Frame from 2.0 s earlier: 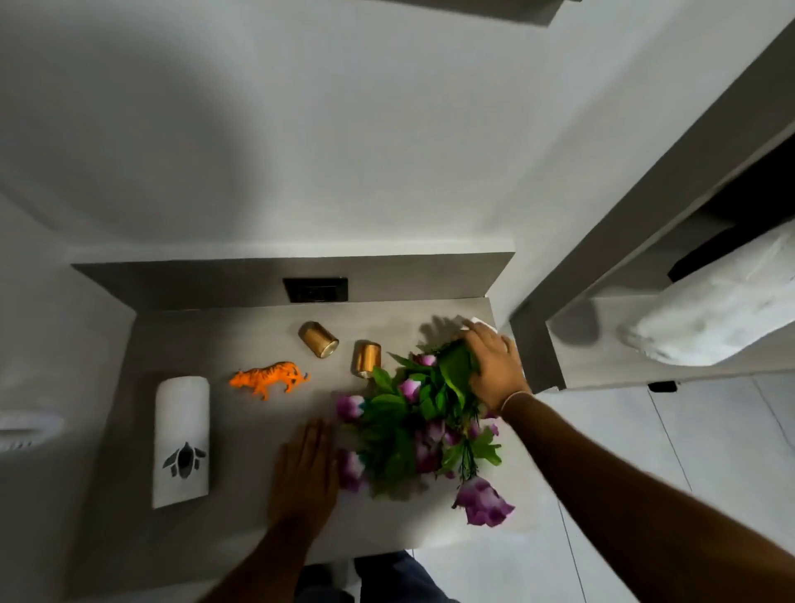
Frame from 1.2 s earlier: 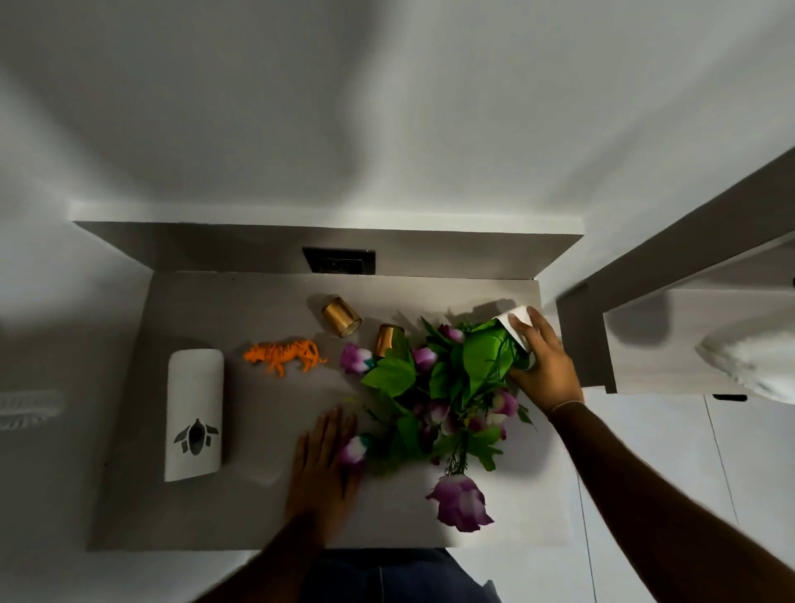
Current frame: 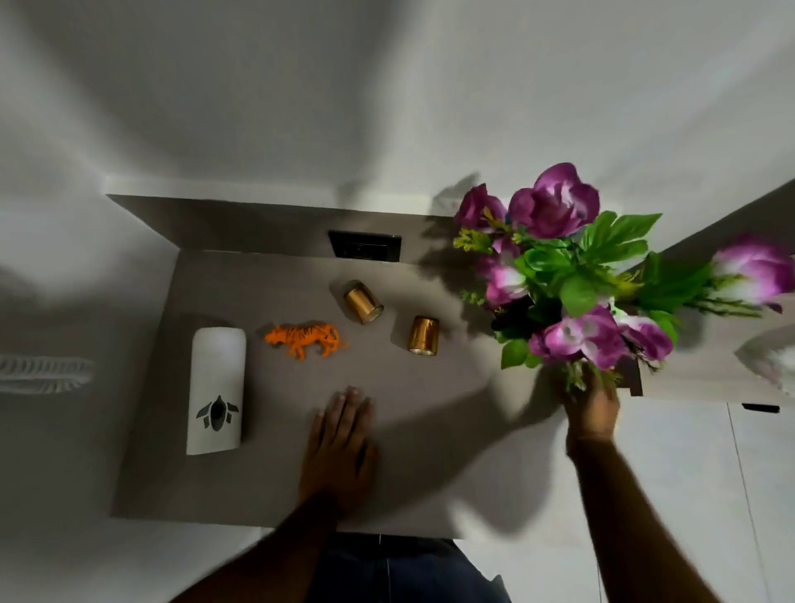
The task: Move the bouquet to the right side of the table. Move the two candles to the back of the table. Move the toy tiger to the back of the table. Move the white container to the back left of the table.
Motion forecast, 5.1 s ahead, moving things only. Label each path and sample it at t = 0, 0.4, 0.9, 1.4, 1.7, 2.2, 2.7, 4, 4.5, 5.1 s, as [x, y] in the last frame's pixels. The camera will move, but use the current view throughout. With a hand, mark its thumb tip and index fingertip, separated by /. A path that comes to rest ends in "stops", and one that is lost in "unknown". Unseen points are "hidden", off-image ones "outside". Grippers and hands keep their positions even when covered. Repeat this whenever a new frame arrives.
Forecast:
purple flower bouquet in white pot: [578, 283] [567, 298] stops
gold glass candle: [424, 334] [424, 334] [443, 317] stops
gold glass candle: [363, 302] [363, 302] [363, 302] [363, 302] [365, 301] [378, 301] [391, 301] stops
orange toy tiger: [304, 337] [304, 337] [304, 337] [304, 337] [304, 337] [304, 337] [299, 333] [314, 315] stops
white container with black emblem: [216, 390] [216, 390] [216, 390] [216, 390] [216, 390] [216, 390] [216, 390] [209, 390] [215, 306] [219, 309]
left hand: [370, 439]/[365, 397] [386, 409]/[379, 368] [383, 409]/[378, 367] [377, 410]/[376, 370] [378, 411]/[376, 371] [355, 420]/[351, 379] [340, 426]/[329, 385] [316, 447]/[305, 412] [267, 415]/[247, 381] [264, 416]/[245, 379]
right hand: [573, 378]/[567, 372] [396, 357]/[432, 338] [426, 332]/[449, 307] [360, 306]/[378, 290] [358, 324]/[364, 288] [357, 320]/[364, 279] [315, 348]/[309, 330] [241, 397]/[192, 390] [208, 337]/[236, 283] [220, 352]/[242, 310]

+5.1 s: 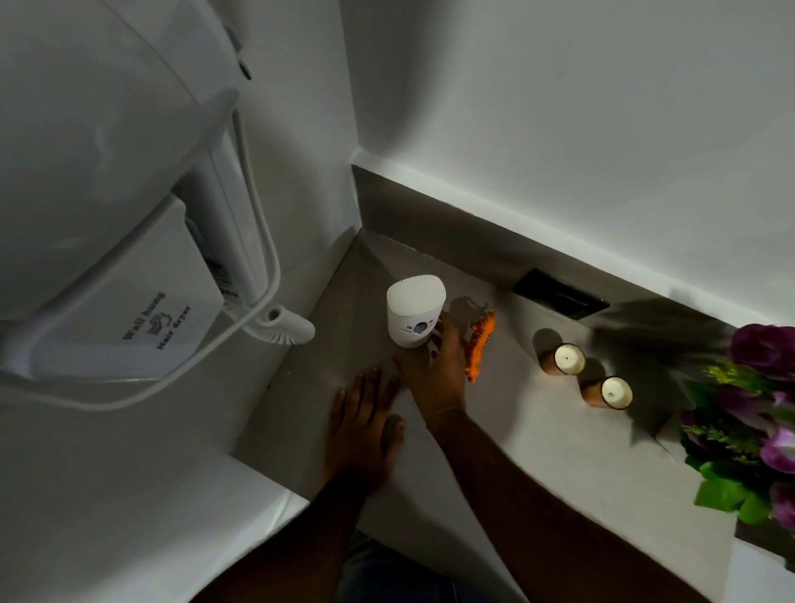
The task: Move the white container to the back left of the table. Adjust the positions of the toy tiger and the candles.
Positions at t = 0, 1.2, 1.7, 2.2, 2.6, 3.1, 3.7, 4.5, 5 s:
gold glass candle: [610, 393] [610, 393] [610, 393] [610, 393] [610, 393] [610, 393] [610, 393] [609, 395] [589, 332]
gold glass candle: [563, 361] [563, 361] [563, 361] [563, 361] [563, 361] [563, 361] [501, 297] stops
orange toy tiger: [479, 343] [479, 343] [455, 326] [409, 286] [415, 289] stops
white container with black emblem: [415, 311] [361, 220] stops
left hand: [396, 421]/[390, 378] [388, 397]/[378, 349] [401, 410]/[395, 357] [403, 409]/[394, 356] [403, 410]/[395, 355] [419, 414]/[411, 364] [458, 420]/[467, 367] stops
right hand: [396, 350]/[426, 316] [406, 282]/[414, 274] [450, 312]/[455, 323] [408, 279]/[408, 288] [415, 275]/[419, 287] [523, 364]/[563, 379] [491, 301]/[508, 297] [576, 387]/[619, 405] [569, 334]/[600, 334]

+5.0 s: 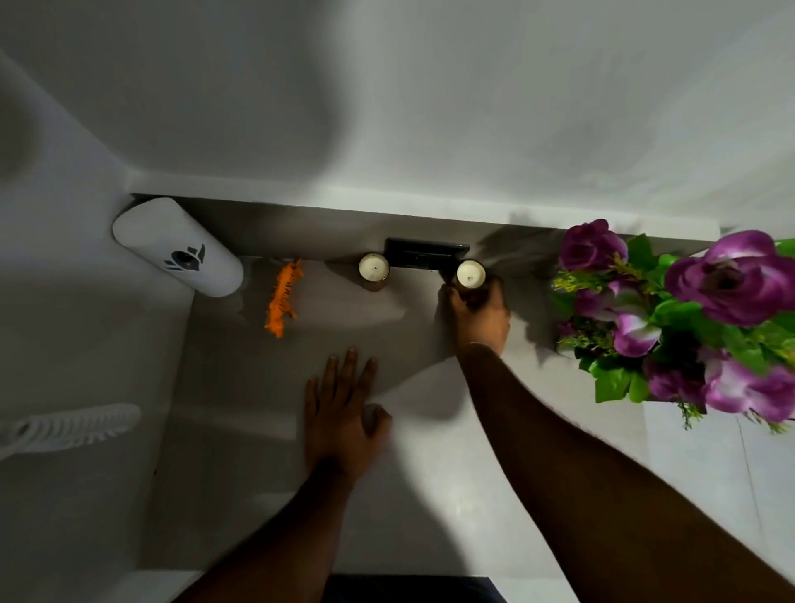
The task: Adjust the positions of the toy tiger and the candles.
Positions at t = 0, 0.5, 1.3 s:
purple flower bouquet in white pot: [681, 321] [681, 321] [694, 289]
left hand: [375, 413]/[368, 358] [453, 420]/[445, 359] [467, 411]/[459, 355]
right hand: [448, 288]/[477, 276] [542, 346]/[591, 367] [593, 330]/[602, 335]

